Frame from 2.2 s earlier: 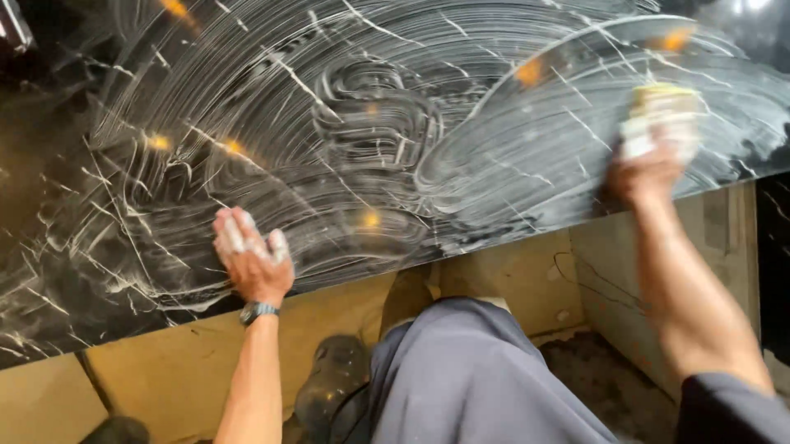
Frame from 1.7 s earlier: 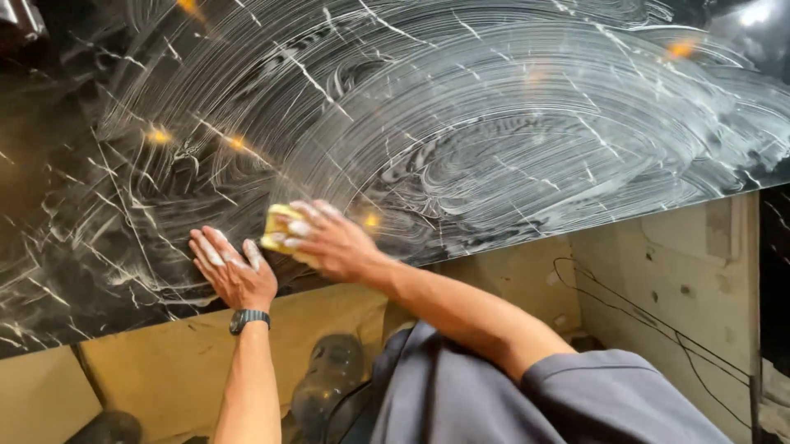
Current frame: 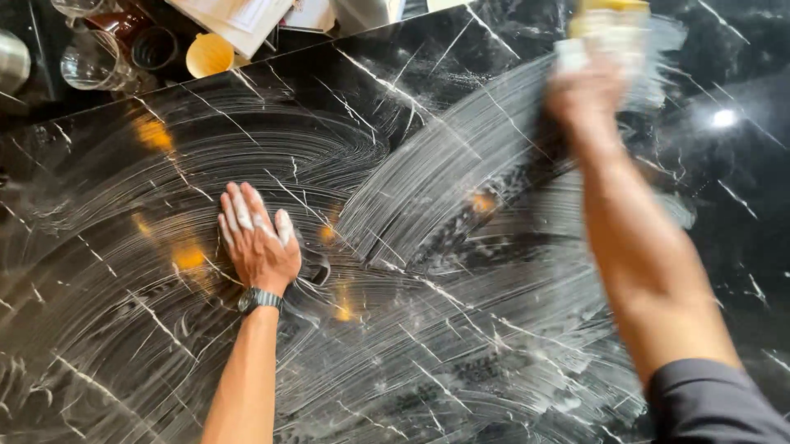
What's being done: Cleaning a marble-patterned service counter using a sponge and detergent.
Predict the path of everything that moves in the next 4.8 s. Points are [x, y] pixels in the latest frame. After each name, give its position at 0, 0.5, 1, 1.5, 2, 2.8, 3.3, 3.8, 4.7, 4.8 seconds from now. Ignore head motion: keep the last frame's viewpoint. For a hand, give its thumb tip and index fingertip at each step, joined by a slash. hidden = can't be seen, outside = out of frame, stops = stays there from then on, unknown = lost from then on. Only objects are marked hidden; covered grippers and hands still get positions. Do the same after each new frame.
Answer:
yellow soapy sponge: [612, 27] [574, 43] [197, 134] [448, 51] [154, 167] [614, 63] [404, 169] [272, 161] [558, 279] [663, 231]
left hand: [282, 212]/[245, 185] [166, 267]/[127, 248] [116, 298]/[70, 285] [112, 296]/[70, 281] [121, 295]/[77, 282] [151, 277]/[105, 260] [152, 308]/[114, 282] [147, 316]/[104, 296] [419, 290]/[407, 245] [444, 283]/[434, 238]
right hand: [587, 64]/[581, 58] [535, 74]/[551, 58] [197, 169]/[198, 151] [418, 75]/[433, 45] [165, 194]/[155, 168] [568, 103]/[568, 95] [395, 207]/[399, 193] [262, 189]/[260, 189] [530, 291]/[538, 277] [608, 254]/[633, 239]

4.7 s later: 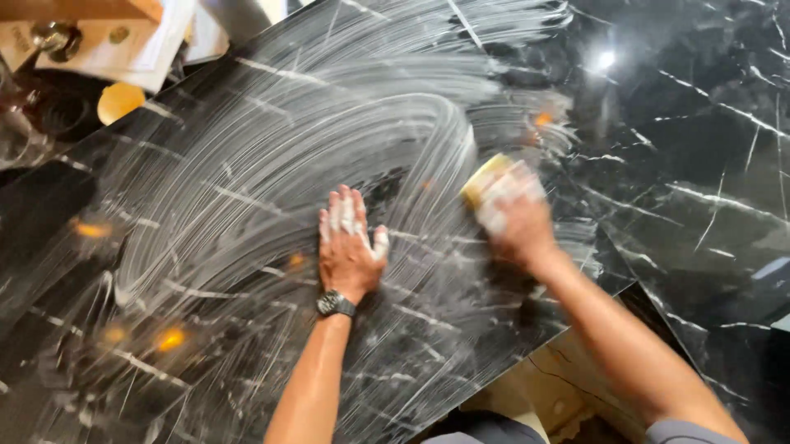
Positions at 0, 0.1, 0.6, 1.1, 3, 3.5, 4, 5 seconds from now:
yellow soapy sponge: [496, 185] [559, 113] outside outside hidden outside outside outside
left hand: [379, 229]/[352, 191] [398, 215]/[375, 177] [403, 122]/[370, 91] [394, 79]/[360, 52] [410, 39]/[372, 14] [406, 43]/[371, 14] [404, 34]/[363, 10] [402, 31]/[364, 4]
right hand: [479, 206]/[480, 191] [528, 151]/[541, 130] [595, 26]/[610, 3] outside outside outside unknown

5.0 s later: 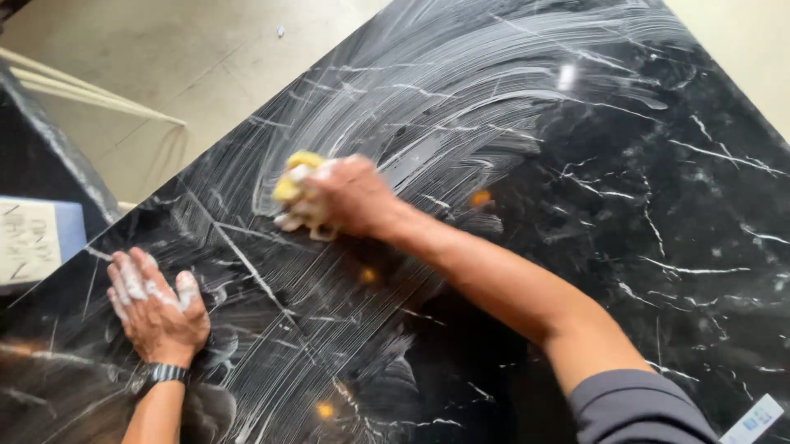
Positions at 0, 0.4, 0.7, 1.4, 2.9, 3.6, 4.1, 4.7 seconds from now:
yellow soapy sponge: [304, 185] [519, 69] [149, 268] [174, 216] [291, 412] [597, 245] [635, 159] hidden
left hand: [183, 280]/[133, 254] [191, 268]/[140, 240] [200, 331]/[149, 301] outside outside [306, 431]/[265, 392] [308, 327]/[272, 283] [315, 250]/[275, 210]
right hand: [303, 194]/[311, 176] [498, 88]/[516, 56] [162, 286]/[146, 257] [184, 239]/[182, 219] outside/[284, 417] [590, 266]/[610, 252] [617, 187]/[640, 156] [616, 95]/[643, 88]

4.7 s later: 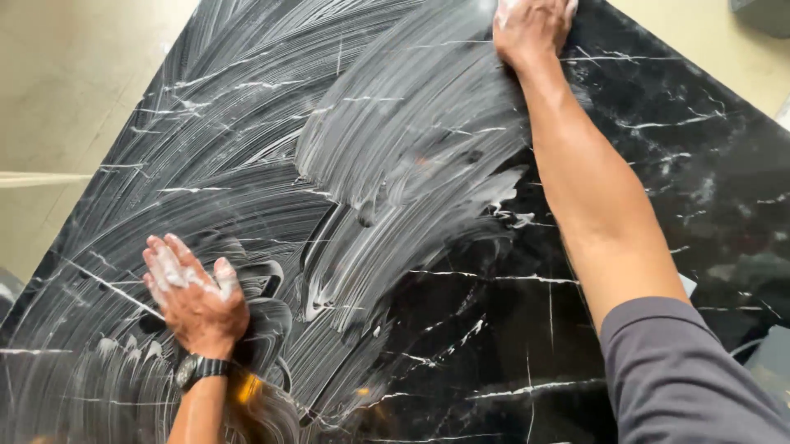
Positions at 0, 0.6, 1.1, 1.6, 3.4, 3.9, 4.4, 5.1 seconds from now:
yellow soapy sponge: hidden hidden outside [349, 267] [215, 161] outside outside outside
left hand: [220, 262]/[167, 236] [233, 192]/[183, 161] [221, 205]/[169, 176] [352, 345]/[313, 309] outside outside outside outside
right hand: [485, 13]/outside [264, 14]/outside [482, 33]/outside [357, 300]/[354, 260] [201, 182]/[213, 145] outside outside outside

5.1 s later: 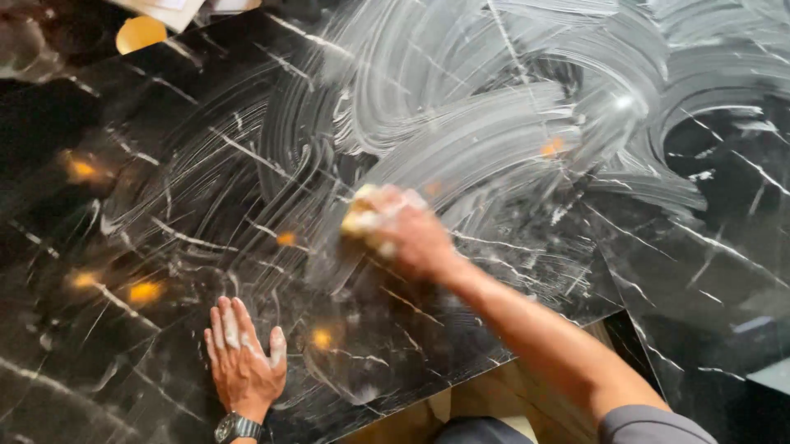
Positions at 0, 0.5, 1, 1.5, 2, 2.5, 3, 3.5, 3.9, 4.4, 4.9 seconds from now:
yellow soapy sponge: [373, 215] [266, 238] [466, 164] [625, 199] [741, 168] [778, 124] [745, 221] [702, 288] [668, 210] [685, 142] outside
left hand: [277, 331]/[234, 301] [273, 350]/[228, 325] [283, 332]/[239, 305] [385, 315]/[362, 269] [457, 249]/[438, 204] [504, 164]/[486, 120] [501, 139]/[492, 92] [487, 170]/[478, 131] [554, 238]/[557, 191] [627, 167]/[621, 122] [644, 134]/[637, 88]
right hand: [371, 223]/[344, 226] [269, 269]/[240, 255] [465, 189]/[480, 153] [590, 218]/[629, 190] [704, 182]/[729, 176] [736, 141]/[763, 144] [723, 229]/[760, 220] [675, 294]/[707, 288] [657, 229]/[658, 208] [682, 157]/[676, 138] outside

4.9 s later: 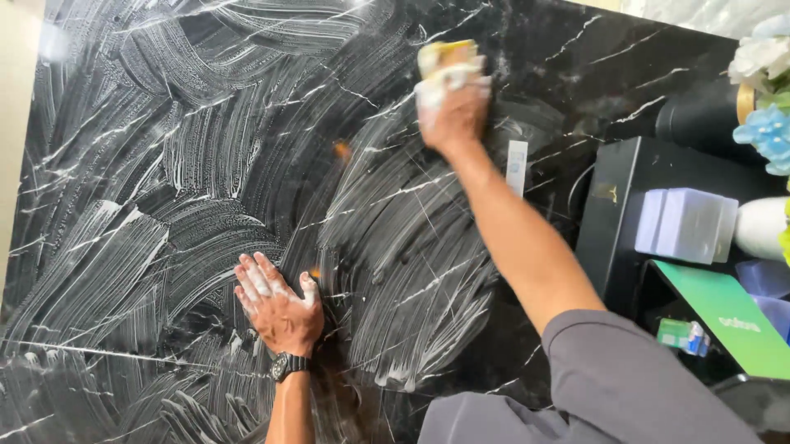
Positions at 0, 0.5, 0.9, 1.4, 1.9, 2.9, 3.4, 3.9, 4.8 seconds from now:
yellow soapy sponge: [449, 65] outside [303, 166] [83, 124] [286, 19] outside [247, 105] [1, 245] [294, 241]
left hand: [302, 274]/[254, 253] [226, 271]/[171, 261] [193, 316]/[140, 309] [300, 342]/[239, 346] [264, 400]/[204, 412] unknown
right hand: [437, 85]/[440, 81] [382, 35]/outside [292, 182]/[305, 171] [108, 150]/[111, 141] [286, 54]/[267, 19] outside [239, 16]/[248, 21] [17, 262]/outside [281, 236]/[291, 239]

